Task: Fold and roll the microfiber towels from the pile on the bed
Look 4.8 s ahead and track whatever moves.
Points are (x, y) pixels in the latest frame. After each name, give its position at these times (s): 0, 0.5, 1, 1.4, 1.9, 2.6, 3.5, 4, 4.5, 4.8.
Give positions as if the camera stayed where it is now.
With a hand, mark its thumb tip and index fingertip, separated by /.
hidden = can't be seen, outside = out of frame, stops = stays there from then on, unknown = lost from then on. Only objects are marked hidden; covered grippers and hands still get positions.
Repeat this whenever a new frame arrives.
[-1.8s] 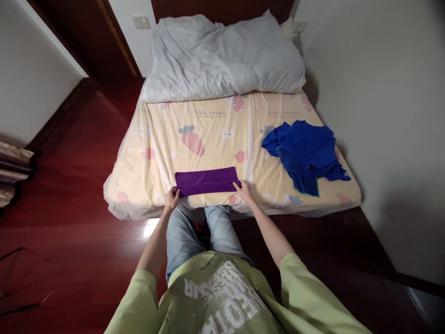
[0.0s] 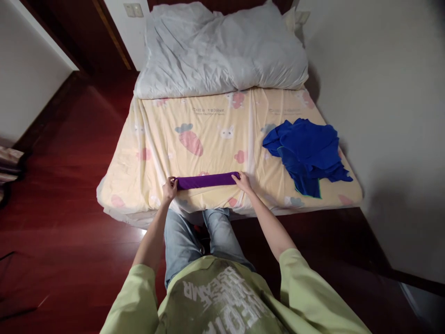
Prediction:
purple microfiber towel: (208, 181) (207, 181) (209, 180) (208, 182) (181, 194) (120, 176) stops
blue microfiber towel: hidden hidden hidden hidden hidden hidden hidden hidden (318, 86) (301, 101)
left hand: (176, 180)/(176, 178) (178, 182)/(178, 176) (185, 186)/(190, 177) (183, 185)/(189, 179) (160, 222)/(165, 213) (124, 205)/(127, 197) unknown
right hand: (232, 175)/(234, 176) (231, 175)/(233, 175) (233, 176)/(230, 169) (228, 185)/(221, 178) (201, 171)/(192, 170) (159, 191)/(148, 188) (285, 186)/(286, 180) unknown

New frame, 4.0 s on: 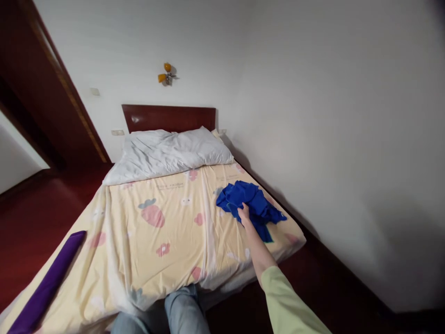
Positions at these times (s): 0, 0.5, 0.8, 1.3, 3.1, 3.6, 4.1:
blue microfiber towel: hidden (218, 173) (194, 187) (159, 256) outside outside outside

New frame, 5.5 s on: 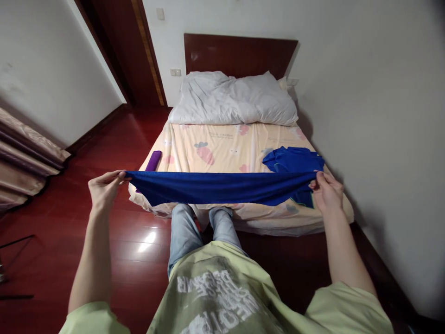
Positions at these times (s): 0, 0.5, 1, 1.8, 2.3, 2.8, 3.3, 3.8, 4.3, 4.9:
blue microfiber towel: (220, 186) (220, 188) (222, 142) (214, 183) (213, 186) (212, 191) (212, 182) stops
left hand: (128, 173)/(124, 171) (147, 164)/(143, 164) (148, 135)/(146, 133) (167, 191)/(165, 194) (172, 165)/(172, 164) (175, 161)/(172, 162) (182, 160)/(178, 156) (185, 165)/(179, 160) (176, 184)/(170, 178) (189, 230)/(187, 220)
right hand: (315, 173)/(313, 172) (296, 166)/(300, 169) (301, 139)/(301, 143) (263, 192)/(267, 192) (256, 170)/(257, 169) unknown

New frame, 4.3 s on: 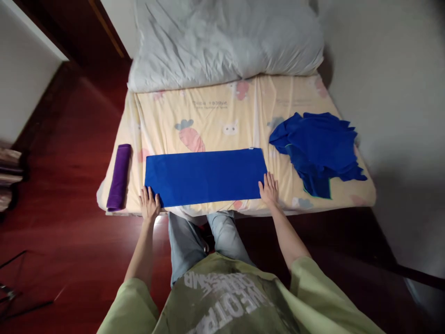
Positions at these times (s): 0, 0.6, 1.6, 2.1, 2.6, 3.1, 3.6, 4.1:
left hand: (158, 195)/(149, 187) (185, 249)/(181, 236) (185, 249)/(183, 237) (185, 248)/(183, 237) (185, 243)/(186, 235) (201, 167)/(203, 166) (210, 156)/(208, 159) (209, 150)/(208, 157)
right hand: (260, 183)/(263, 173) (225, 236)/(223, 227) (212, 201)/(208, 201) (212, 198)/(207, 196) (212, 199)/(210, 197) stops

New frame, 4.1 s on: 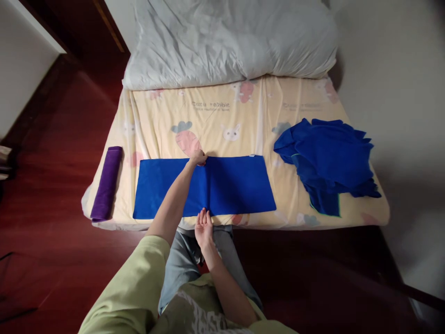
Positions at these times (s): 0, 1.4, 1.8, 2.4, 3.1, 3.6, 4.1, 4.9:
blue microfiber towel: (207, 186) (209, 196) (205, 168) (209, 216) (223, 240) (228, 152) (209, 196) (210, 204)
left hand: (207, 156)/(206, 163) (171, 131)/(173, 143) (84, 92)/(104, 119) unknown
right hand: (207, 213)/(206, 211) (260, 221)/(253, 218) unknown

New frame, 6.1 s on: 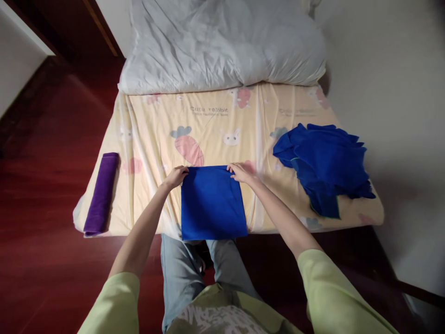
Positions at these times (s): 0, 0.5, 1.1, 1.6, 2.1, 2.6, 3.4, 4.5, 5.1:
blue microfiber towel: (212, 202) (213, 202) (212, 199) (213, 199) (210, 187) stops
left hand: (187, 173)/(190, 174) (186, 172)/(189, 172) (185, 166)/(187, 167) (187, 171)/(186, 170) (183, 155)/(183, 155) (187, 157)/(184, 151) (207, 191)/(207, 177) (196, 219)/(195, 204) (181, 225)/(189, 210)
right hand: (232, 176)/(227, 173) (229, 172)/(229, 172) (231, 164)/(231, 165) (228, 168)/(231, 166) (229, 152)/(232, 155) (224, 153)/(228, 146) (218, 181)/(218, 168) (227, 216)/(227, 200) (238, 221)/(230, 208)

